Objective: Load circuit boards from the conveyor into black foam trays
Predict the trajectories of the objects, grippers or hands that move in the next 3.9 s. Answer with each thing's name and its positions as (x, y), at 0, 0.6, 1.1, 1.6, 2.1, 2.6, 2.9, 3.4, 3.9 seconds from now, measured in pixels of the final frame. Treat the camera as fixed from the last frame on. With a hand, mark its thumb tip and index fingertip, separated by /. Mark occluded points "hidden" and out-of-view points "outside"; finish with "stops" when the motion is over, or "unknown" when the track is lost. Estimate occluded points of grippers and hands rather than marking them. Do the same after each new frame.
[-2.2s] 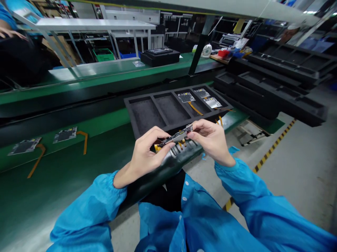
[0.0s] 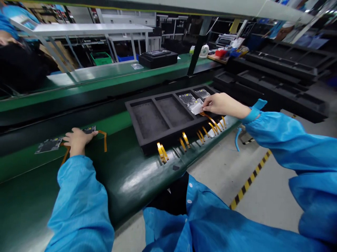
circuit board with orange ribbon cable: (87, 132) (90, 130) (91, 126) (107, 112) (163, 142) (163, 134) (160, 127) (166, 100) (166, 100)
circuit board with orange ribbon cable: (49, 146) (49, 146) (49, 146) (49, 146) (49, 146) (49, 146) (49, 146) (49, 146) (72, 137)
left hand: (102, 128)/(80, 126) (108, 129)/(79, 131) (95, 123)/(84, 121) (111, 115)/(89, 118) (155, 146)/(142, 150) (165, 137)/(166, 143) (162, 133)/(159, 133) (83, 119)/(76, 119) (95, 131)/(79, 133)
right hand: (203, 109)/(202, 110) (202, 111)/(200, 113) (203, 112)/(199, 113) (166, 120)/(159, 114) (175, 133)/(174, 138) (173, 138)/(178, 135) (171, 128)/(177, 127) (172, 98)/(174, 98) (170, 100)/(173, 99)

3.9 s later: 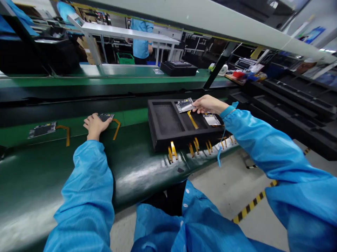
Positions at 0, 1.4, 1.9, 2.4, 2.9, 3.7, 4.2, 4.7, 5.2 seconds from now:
circuit board with orange ribbon cable: (185, 105) (186, 109) (185, 112) (183, 109) stops
circuit board with orange ribbon cable: (106, 118) (124, 113) (122, 114) (128, 106) (194, 89) (186, 126) (179, 125) (179, 129) (191, 120)
left hand: (113, 119)/(100, 118) (127, 112)/(107, 112) (122, 117)/(111, 109) (116, 109)/(108, 105) (152, 107)/(132, 104) (186, 133)/(171, 129) (187, 129)/(174, 128) (188, 131)/(177, 131) (191, 143)/(183, 132)
right hand: (188, 106)/(191, 106) (192, 117)/(191, 110) (191, 115)/(185, 113) (188, 112)/(185, 113) (185, 118)/(183, 112) (198, 124)/(198, 129) (194, 127)/(194, 130) (191, 139)/(188, 135) (195, 130)/(192, 124)

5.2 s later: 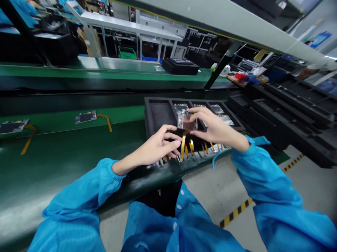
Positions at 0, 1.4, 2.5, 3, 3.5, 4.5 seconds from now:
circuit board with orange ribbon cable: (86, 117) (99, 116) (106, 111) (156, 116) (158, 122) (147, 115)
left hand: (184, 144)/(177, 132) (107, 122)/(100, 112) (106, 112)/(106, 107) (159, 120)/(144, 116) (163, 128)/(153, 126) (157, 112)/(144, 115)
right hand: (190, 131)/(188, 125) (192, 128)/(188, 124) (191, 124)/(188, 123) (167, 113)/(167, 108) (170, 116)/(171, 119) (164, 127)/(166, 102)

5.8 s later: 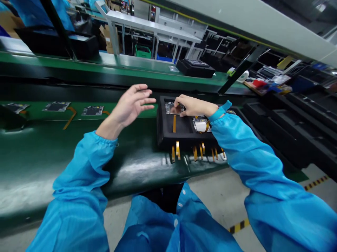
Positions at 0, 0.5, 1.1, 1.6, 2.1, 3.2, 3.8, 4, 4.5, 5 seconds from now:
circuit board with orange ribbon cable: (93, 111) (97, 111) (101, 107) (164, 102) (176, 112) (169, 110) (175, 119) (177, 119) (172, 121) (171, 121)
left hand: (150, 93)/(144, 88) (107, 110)/(91, 104) (115, 106)/(100, 99) (167, 104)/(142, 95) (184, 116)/(154, 112) (176, 112)/(171, 111) (179, 126)/(177, 120) (176, 127)/(179, 114) (169, 129)/(166, 111) (163, 124)/(156, 110)

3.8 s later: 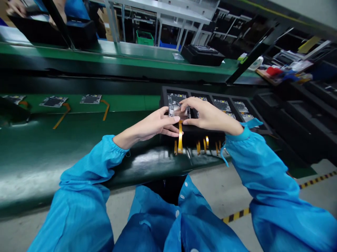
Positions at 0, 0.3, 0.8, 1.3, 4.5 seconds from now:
circuit board with orange ribbon cable: (91, 99) (91, 99) (91, 99) (91, 99) (123, 100)
black foam tray: (313, 118) (313, 118) (313, 118) (313, 118) (223, 109)
left hand: (183, 120)/(181, 113) (180, 120)/(183, 106) (172, 122)/(169, 103) (166, 117)/(159, 102) (131, 103)/(126, 96)
right hand: (182, 123)/(181, 115) (183, 123)/(180, 113) (184, 121)/(181, 118) (288, 132)/(292, 134) (240, 131)/(240, 130)

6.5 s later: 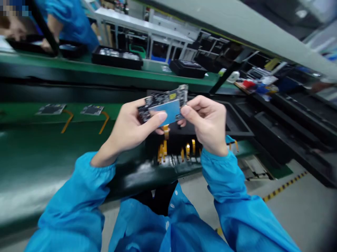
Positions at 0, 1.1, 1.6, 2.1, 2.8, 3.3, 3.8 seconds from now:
circuit board with orange ribbon cable: (164, 108) (226, 108) (224, 108) (221, 109) (221, 111) (222, 110) hidden
circuit board with orange ribbon cable: (92, 110) hidden hidden (107, 110) (112, 110) (114, 105) (152, 80)
right hand: (172, 106)/(180, 112) (233, 109)/(233, 110) (230, 109)/(230, 112) (228, 110)/(231, 113) (221, 112)/(226, 112) (225, 114)/(226, 114) (205, 114)/(200, 107)

